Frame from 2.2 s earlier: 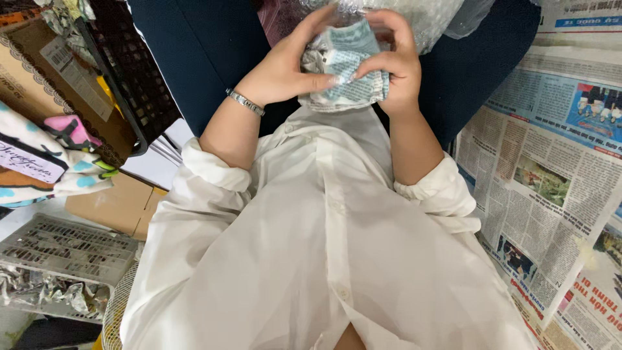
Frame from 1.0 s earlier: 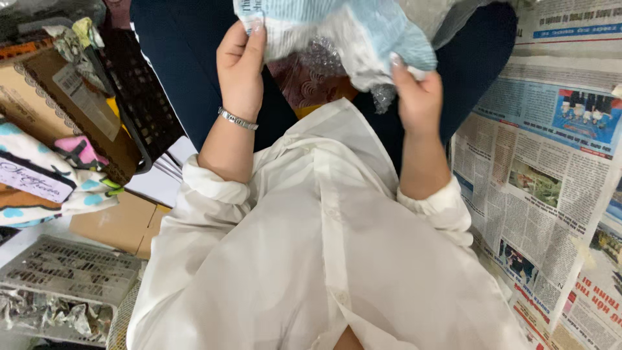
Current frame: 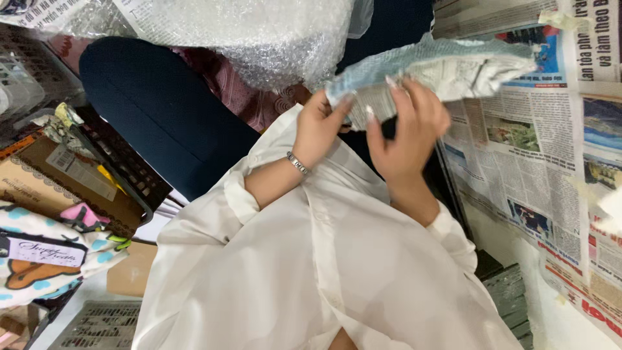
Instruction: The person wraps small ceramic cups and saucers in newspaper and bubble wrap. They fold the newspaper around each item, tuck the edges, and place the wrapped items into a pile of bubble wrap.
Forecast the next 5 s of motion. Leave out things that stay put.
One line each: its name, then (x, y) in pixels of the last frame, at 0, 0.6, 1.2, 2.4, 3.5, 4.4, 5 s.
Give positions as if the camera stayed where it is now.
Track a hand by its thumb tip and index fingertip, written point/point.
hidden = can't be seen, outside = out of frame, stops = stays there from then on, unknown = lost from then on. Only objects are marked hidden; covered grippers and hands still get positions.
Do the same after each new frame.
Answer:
newspaper sheet with light blue print: (428, 76) (400, 89) (394, 76) (389, 75) (399, 45) (410, 28) (387, 80)
small white ceramic cup with blue stripes: hidden hidden hidden (386, 112) (393, 78) hidden hidden
left hand: (353, 103)/(350, 103) (345, 159)/(340, 156) outside/(132, 2) (377, 123)/(362, 133) (367, 108)/(368, 92) (393, 72)/(407, 21) (378, 71)/(381, 39)
right hand: (388, 110)/(417, 82) (376, 83)/(408, 39) (353, 62)/(365, 18) (365, 162)/(386, 122) (402, 86)/(401, 61) (401, 74)/(431, 25) (382, 106)/(395, 61)

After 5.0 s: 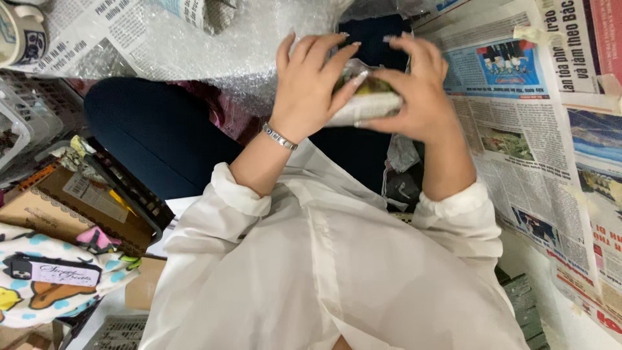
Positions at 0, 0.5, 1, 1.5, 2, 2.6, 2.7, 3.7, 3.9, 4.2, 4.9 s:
newspaper sheet with light blue print: (367, 97) (364, 78) (337, 67) (232, 142) (274, 109) (260, 134) (259, 137) (270, 124) (269, 123) (264, 122) (258, 126)
small white ceramic cup with blue stripes: hidden hidden hidden (244, 141) (266, 115) hidden hidden hidden hidden hidden hidden
left hand: (355, 92)/(353, 62) (361, 76)/(359, 46) (285, 135)/(269, 107) (274, 163)/(247, 120) (272, 124)/(251, 93) (283, 137)/(251, 107) (284, 136)/(253, 108) (284, 141)/(264, 109) (287, 142)/(263, 107) (284, 139)/(258, 106) (279, 147)/(260, 118)
right hand: (366, 123)/(374, 78) (358, 126)/(378, 66) (329, 99)/(355, 50) (281, 166)/(266, 124) (225, 189)/(195, 187) (246, 133)/(231, 113) (243, 139)/(228, 114) (257, 150)/(267, 145) (252, 151)/(274, 149) (251, 151)/(265, 138) (249, 138)/(265, 137)

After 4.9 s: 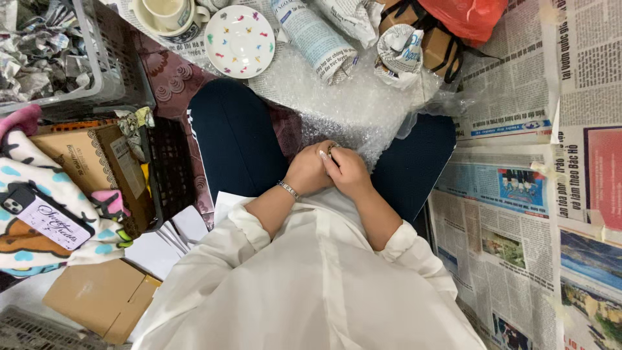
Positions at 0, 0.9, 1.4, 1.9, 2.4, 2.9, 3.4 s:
newspaper sheet with light blue print: (328, 152) (328, 151) (330, 150) (332, 150) (334, 152) (316, 142) (319, 144)
left hand: (337, 175)/(336, 146) (337, 171)/(329, 140) (336, 170)/(327, 138) (338, 171)/(330, 139) (339, 175)/(333, 141) (308, 137)/(325, 130) (311, 136)/(331, 132)
right hand: (323, 156)/(333, 162) (320, 161)/(330, 156) (320, 164)/(335, 171) (320, 162)/(336, 171) (323, 163)/(334, 170) (341, 155)/(341, 132) (322, 165)/(326, 148)

